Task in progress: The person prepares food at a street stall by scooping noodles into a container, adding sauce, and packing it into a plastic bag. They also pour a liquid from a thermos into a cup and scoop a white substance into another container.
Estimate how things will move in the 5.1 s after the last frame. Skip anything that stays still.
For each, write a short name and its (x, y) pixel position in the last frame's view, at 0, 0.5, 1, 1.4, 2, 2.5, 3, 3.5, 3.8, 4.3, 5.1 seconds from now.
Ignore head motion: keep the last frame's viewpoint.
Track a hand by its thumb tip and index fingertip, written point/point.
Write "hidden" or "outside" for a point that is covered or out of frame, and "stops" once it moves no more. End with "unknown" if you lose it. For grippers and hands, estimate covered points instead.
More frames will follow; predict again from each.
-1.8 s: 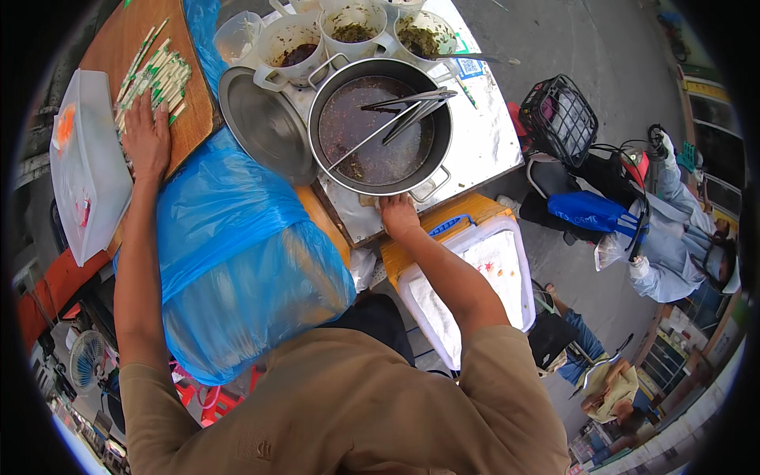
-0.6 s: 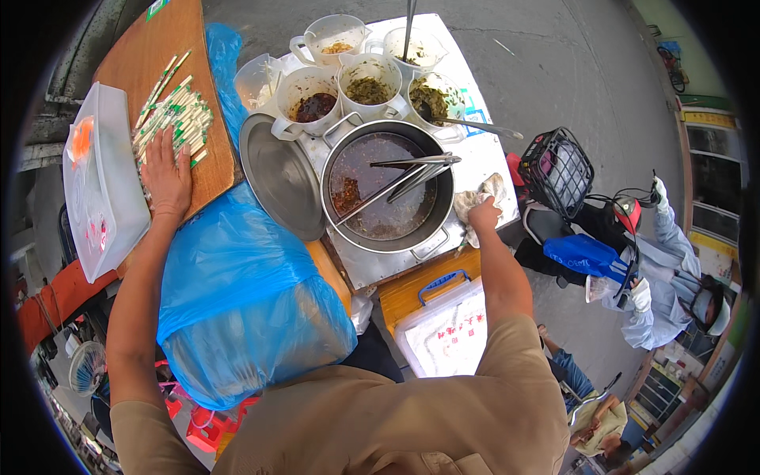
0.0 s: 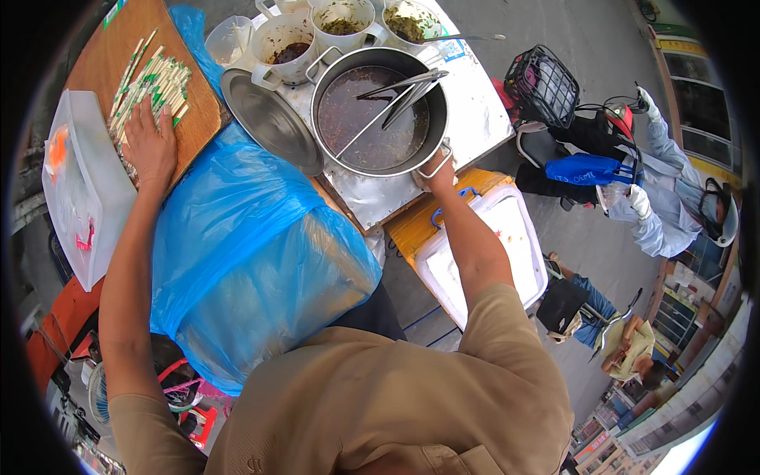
stained white cloth: (424, 177) (355, 180) (370, 194) (370, 194) (370, 194) hidden hidden hidden hidden hidden hidden
large steel pot lid with bar handle: hidden hidden hidden (453, 473) (453, 473) (453, 473) (448, 471) (492, 461) (505, 434) stops
clear plastic cup: hidden hidden hidden hidden (461, 422) (461, 422) (469, 423) (477, 423) (473, 415) (473, 417) (482, 410)
left hand: (168, 110)/(147, 94) (174, 107)/(152, 95) (155, 107)/(141, 98) (185, 74)/(177, 57) (418, 369)/(428, 365) (452, 414)/(460, 414) (450, 424)/(458, 429) (475, 426)/(486, 420) (482, 416)/(485, 408) (477, 422)/(483, 410) (483, 414)/(495, 407)
right hand: (426, 162)/(433, 151) (366, 202)/(365, 185) (393, 272)/(391, 263) (397, 326)/(396, 321) (376, 388)/(377, 382) (375, 455)/(375, 454) outside (492, 468)/(494, 468) (510, 442)/(513, 440) (503, 443)/(505, 443) (454, 426)/(454, 424)

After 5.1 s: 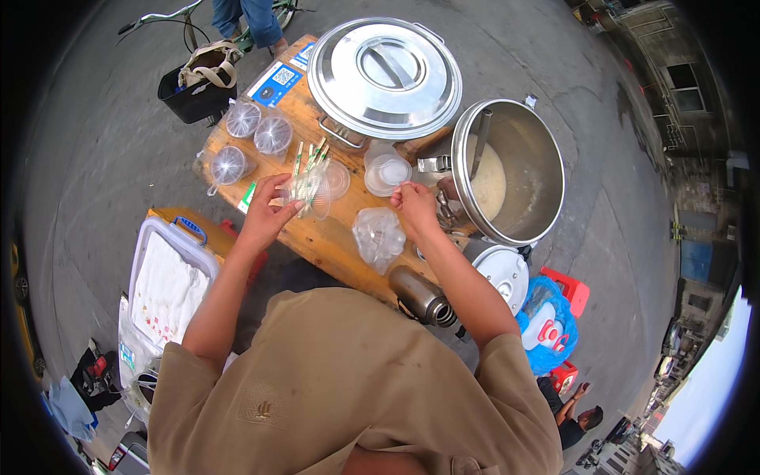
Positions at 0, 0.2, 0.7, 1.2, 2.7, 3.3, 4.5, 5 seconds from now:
clear plastic cup: (306, 195) (305, 221) (318, 280) (321, 280) (433, 149) (525, 141) (499, 134) (486, 129)
long-handled metal ladle: (480, 145) (480, 145) (477, 165) (494, 179) (530, 178) (591, 188) (524, 188) (530, 191)
left hand: (300, 204)/(291, 176) (294, 226)/(291, 198) (296, 260)/(314, 250) (304, 279)/(321, 250) (420, 121)/(420, 116) (528, 125)/(503, 125) (488, 101)/(493, 115) (471, 99)/(480, 113)
right hand: (400, 185)/(397, 186) (395, 193)/(393, 192) (483, 141)/(478, 135) (530, 164)/(530, 159) (561, 223)/(558, 241) (623, 256)/(616, 272) (535, 215)/(539, 217) (557, 226)/(554, 238)

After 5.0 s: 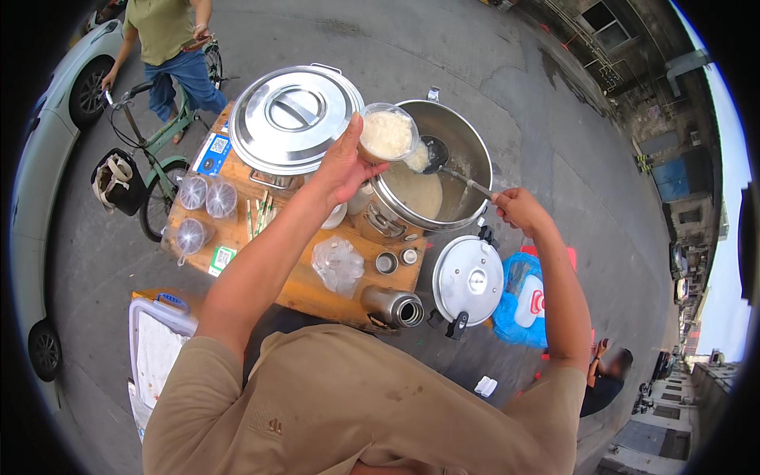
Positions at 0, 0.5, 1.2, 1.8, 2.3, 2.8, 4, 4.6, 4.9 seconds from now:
clear plastic cup: (386, 134) (403, 140) (409, 141) (362, 173) (316, 253) (292, 278) stops
long-handled metal ladle: (455, 175) (498, 129) (501, 139) (427, 183) (438, 198) stops
clear plastic cup lid: hidden hidden hidden hidden hidden hidden (285, 227) (294, 226) (281, 258)
left hand: (356, 114)/(378, 123) (374, 119)/(392, 127) (377, 118)/(403, 129) (319, 153)/(358, 154) (290, 233)/(328, 225) (272, 229)/(260, 224) (281, 247)/(275, 240) (279, 225)/(276, 224) (283, 235)/(284, 233)
right hand: (492, 196)/(495, 209) (564, 202)/(558, 209) (552, 221)/(548, 214) (446, 188)/(456, 177) (326, 276)/(301, 219) (304, 297)/(280, 259) (296, 222)/(297, 224) (302, 232)/(304, 231) (301, 258)/(304, 259)

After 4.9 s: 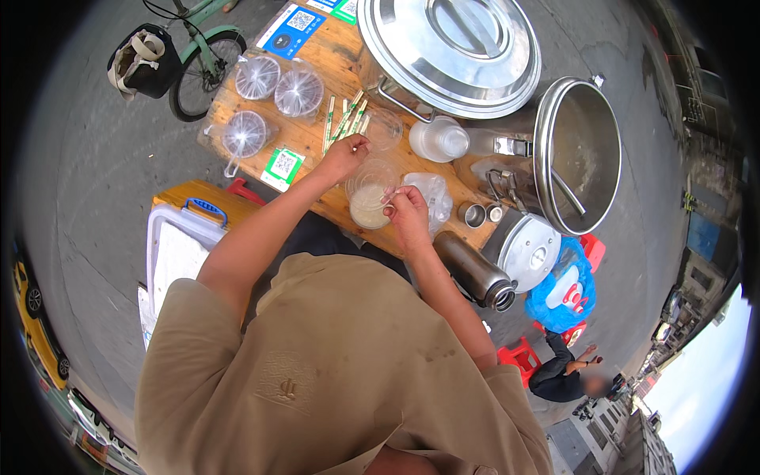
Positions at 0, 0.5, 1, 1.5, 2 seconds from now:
clear plastic cup: (370, 207) (370, 207) (373, 207) (370, 201) (377, 191)
clear plastic cup lid: (372, 188) (373, 204) (372, 202) (369, 195) (378, 189)
left hand: (369, 150)/(368, 146) (368, 184)/(364, 184) (354, 191)/(355, 196) (344, 195)/(361, 207) (370, 216)/(360, 209)
right hand: (394, 191)/(396, 192) (396, 207)/(401, 212) (393, 190)/(391, 200) (391, 195)/(384, 198) (379, 218)/(380, 216)

